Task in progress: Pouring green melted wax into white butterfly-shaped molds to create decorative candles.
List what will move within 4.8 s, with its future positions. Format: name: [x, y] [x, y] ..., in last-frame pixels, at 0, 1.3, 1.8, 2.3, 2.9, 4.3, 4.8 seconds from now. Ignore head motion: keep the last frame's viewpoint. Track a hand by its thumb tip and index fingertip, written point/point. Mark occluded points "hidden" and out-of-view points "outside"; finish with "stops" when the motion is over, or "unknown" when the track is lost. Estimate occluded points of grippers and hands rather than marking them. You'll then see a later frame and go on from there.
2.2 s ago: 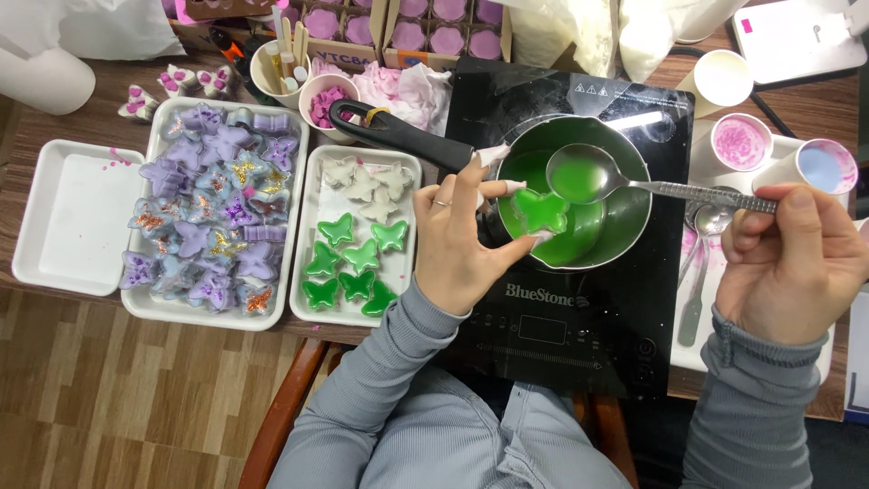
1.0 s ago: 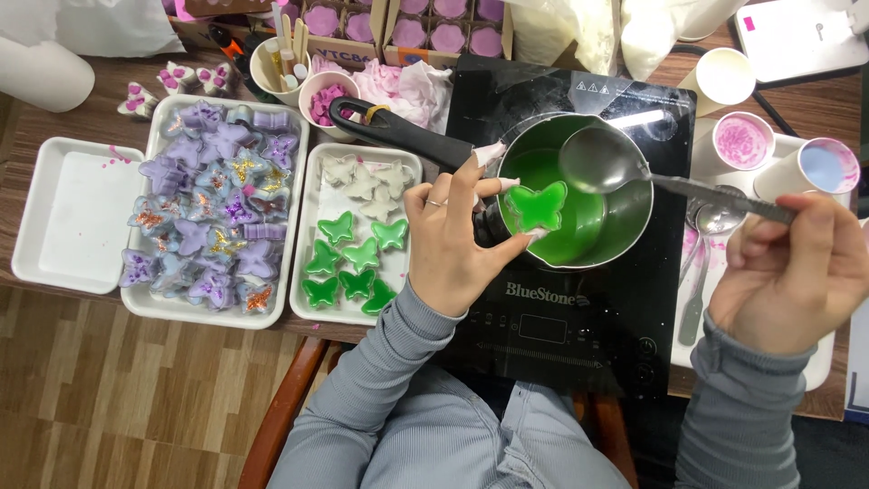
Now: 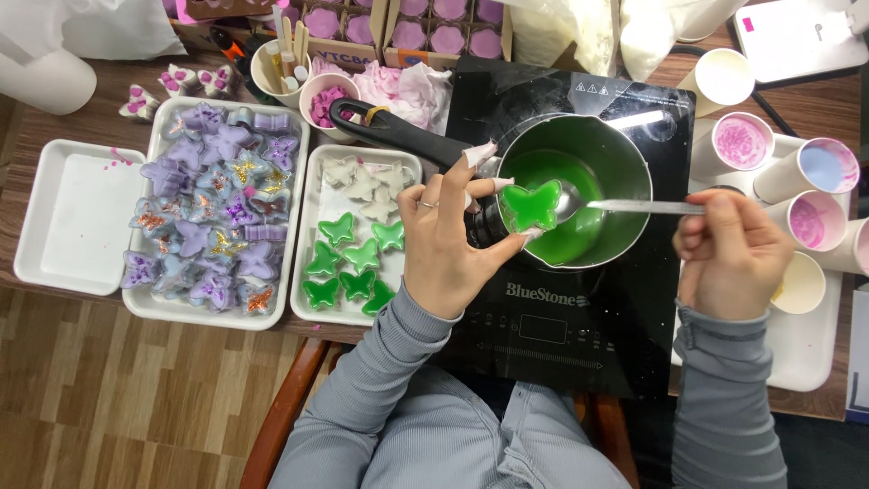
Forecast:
metal spoon: [622, 205] [663, 183] [621, 195] [587, 193] [574, 194] stops
butterfly-shaped mold: [531, 205] [535, 203] [533, 203] [518, 212] [500, 224] [303, 253] [283, 219]
left hand: [531, 235]/[481, 149] [537, 232]/[486, 146] [531, 234]/[480, 150] [519, 239]/[466, 155] [501, 256]/[441, 175] [314, 279]/[248, 220] [284, 257]/[227, 206]
right hand: [717, 195]/[695, 204] [811, 203]/[776, 214] [719, 193]/[697, 197] [662, 196]/[660, 192] [552, 251]/[563, 204] [325, 281]/[312, 228] [302, 247]/[298, 202]

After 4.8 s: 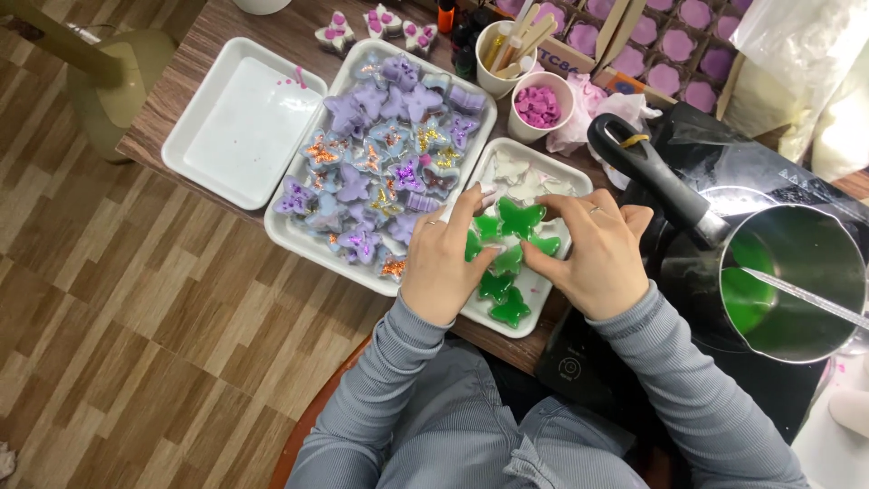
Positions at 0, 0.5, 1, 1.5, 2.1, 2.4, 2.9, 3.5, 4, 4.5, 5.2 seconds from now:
butterfly-shaped mold: [520, 217] [506, 197] [498, 193] [494, 190] [492, 192] [495, 189] [498, 189] [499, 190] [501, 192] stops
left hand: [497, 252]/[479, 188] [469, 234]/[461, 181] [464, 217]/[463, 167] [468, 214]/[464, 161] [468, 213]/[462, 158] [470, 211]/[467, 156] [471, 212]/[472, 157] [475, 210]/[477, 158] [478, 212]/[479, 159] [479, 215]/[481, 162] [477, 208]/[481, 157]
right hand: [524, 250]/[540, 205] [507, 225]/[523, 188] [501, 218]/[515, 180] [499, 216]/[508, 178] [498, 217]/[507, 177] [504, 211]/[512, 172] [506, 210]/[515, 170] [512, 209]/[517, 170] [513, 208]/[514, 171] [512, 207]/[513, 170] [529, 185]/[522, 163]

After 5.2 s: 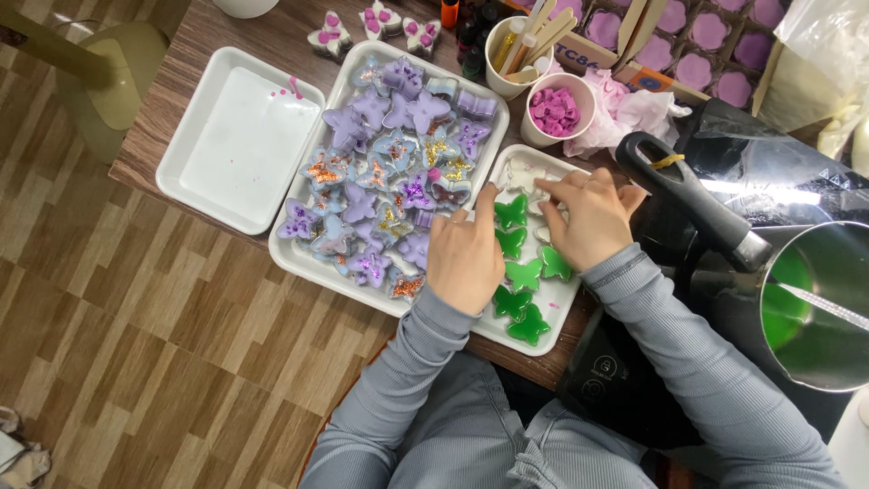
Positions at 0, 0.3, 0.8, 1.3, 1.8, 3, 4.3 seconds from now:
butterfly-shaped mold: [523, 175] [523, 175] [523, 175] [525, 170] [529, 190] [728, 391] [782, 411]
left hand: [488, 238]/[490, 185] [496, 212]/[495, 162] [506, 210]/[505, 155] [510, 210]/[502, 150] [515, 244]/[502, 181] [705, 400]/[709, 363] [740, 218]/[729, 201]
right hand: [543, 208]/[535, 184] [552, 193]/[550, 168] [553, 197]/[546, 169] [535, 198]/[551, 163] [533, 221]/[558, 187] [705, 403]/[740, 373] outside

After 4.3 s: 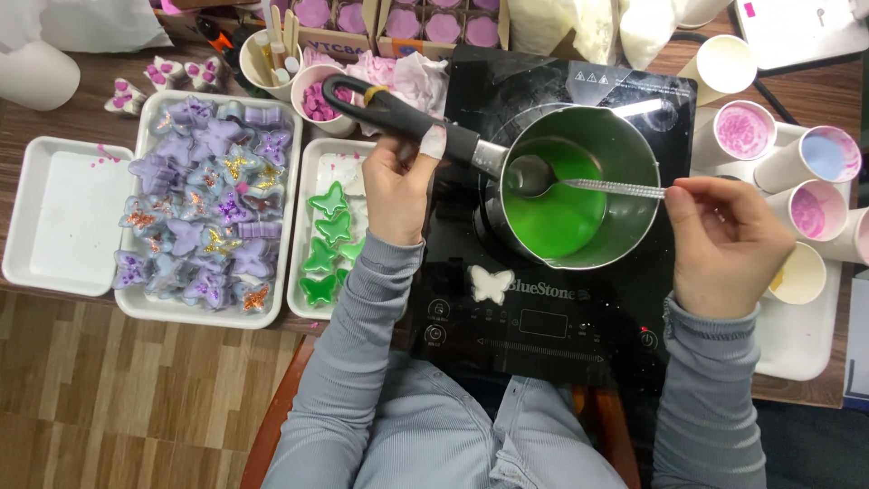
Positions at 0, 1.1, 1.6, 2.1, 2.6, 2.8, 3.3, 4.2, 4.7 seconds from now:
metal spoon: [604, 186] [616, 224] [602, 217] [612, 207] [619, 208] [621, 209] [622, 208] [678, 181] [667, 199]
butterfly-shaped mold: [490, 284] [490, 284] [490, 284] [490, 284] [490, 284] [490, 284] [500, 294] [538, 237] [555, 220]
left hand: [437, 135]/[439, 124] [451, 127]/[446, 98] [440, 127]/[440, 112] [438, 136]/[441, 124] [485, 219]/[446, 174] [493, 331]/[479, 231] [487, 313]/[488, 271] [526, 260]/[512, 157] [547, 239]/[526, 131]
right hand: [669, 191]/[678, 190] [698, 203]/[678, 206] [694, 215]/[672, 215] [711, 211]/[689, 211] [721, 213]/[696, 217] [724, 216]/[697, 220] [727, 216]/[699, 220] [821, 205]/[785, 221] [808, 217]/[776, 232]

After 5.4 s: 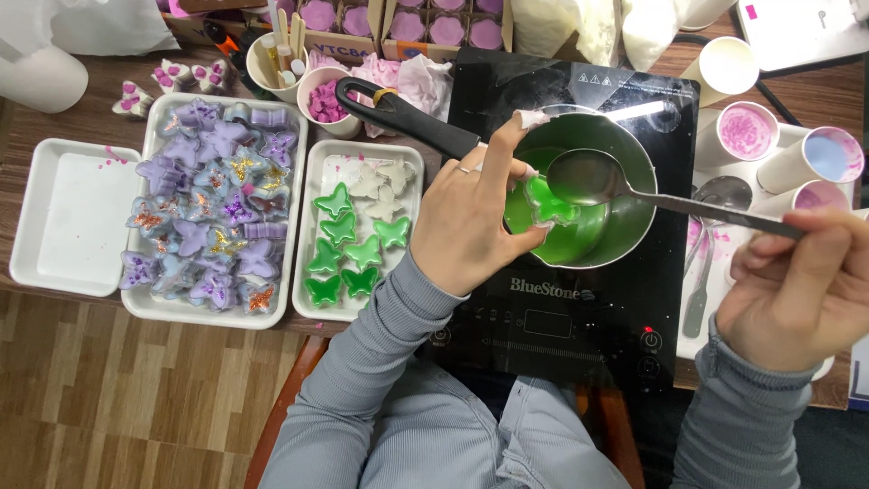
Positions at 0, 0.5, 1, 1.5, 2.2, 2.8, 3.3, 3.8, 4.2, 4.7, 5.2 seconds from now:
metal spoon: [665, 201] [667, 202] [631, 183] [600, 231] [654, 178] [653, 197] [652, 230] [676, 169] [617, 179] [602, 221] [652, 175]
butterfly-shaped mold: [549, 202] [544, 205] [527, 193] [522, 189] [532, 200] [544, 202] [541, 203] [536, 198] [527, 192] [523, 187] [529, 196]
left hand: [544, 230]/[522, 116] [538, 238]/[515, 123] [519, 226]/[475, 114] [513, 223]/[467, 108] [524, 235]/[482, 123] [537, 232]/[505, 123] [534, 230]/[500, 123] [527, 229]/[488, 124] [518, 227]/[475, 120] [514, 220]/[466, 116] [521, 227]/[476, 118]
right hand: [825, 233]/[782, 243] [820, 223]/[781, 231] [721, 194]/[698, 194] [673, 215]/[658, 217] [776, 190]/[750, 206] [791, 208]/[760, 223] [821, 270]/[784, 269] [805, 195]/[771, 207] [700, 187]/[680, 190] [684, 206]/[664, 210] [769, 186]/[744, 201]

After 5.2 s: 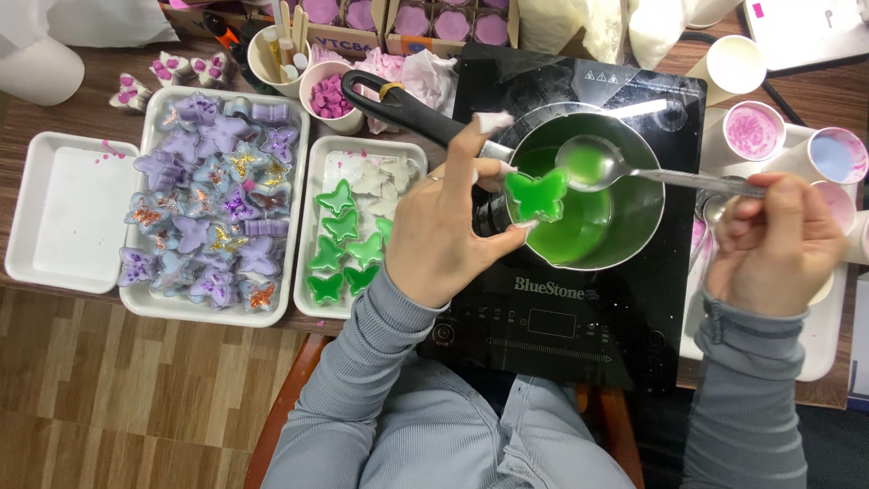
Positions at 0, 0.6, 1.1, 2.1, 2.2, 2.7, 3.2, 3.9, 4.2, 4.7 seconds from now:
metal spoon: [659, 175] [666, 195] [666, 227] [614, 205] [606, 226] [652, 185] [678, 188] [688, 202] [685, 166] [622, 191]
left hand: [526, 226]/[484, 115] [542, 232]/[510, 122] [539, 232]/[507, 124] [530, 232]/[494, 123] [532, 235]/[493, 123] [531, 235]/[494, 125] [543, 232]/[508, 121] [537, 232]/[502, 121] [533, 235]/[494, 124] [528, 234]/[487, 124]
right hand: [777, 187]/[752, 203] [805, 206]/[771, 223] [828, 274]/[789, 268] [700, 196]/[680, 204] [687, 202]/[668, 210] [766, 190]/[741, 201] [834, 196]/[798, 210] [854, 253]/[816, 254] [832, 194]/[804, 199] [709, 190]/[691, 187]

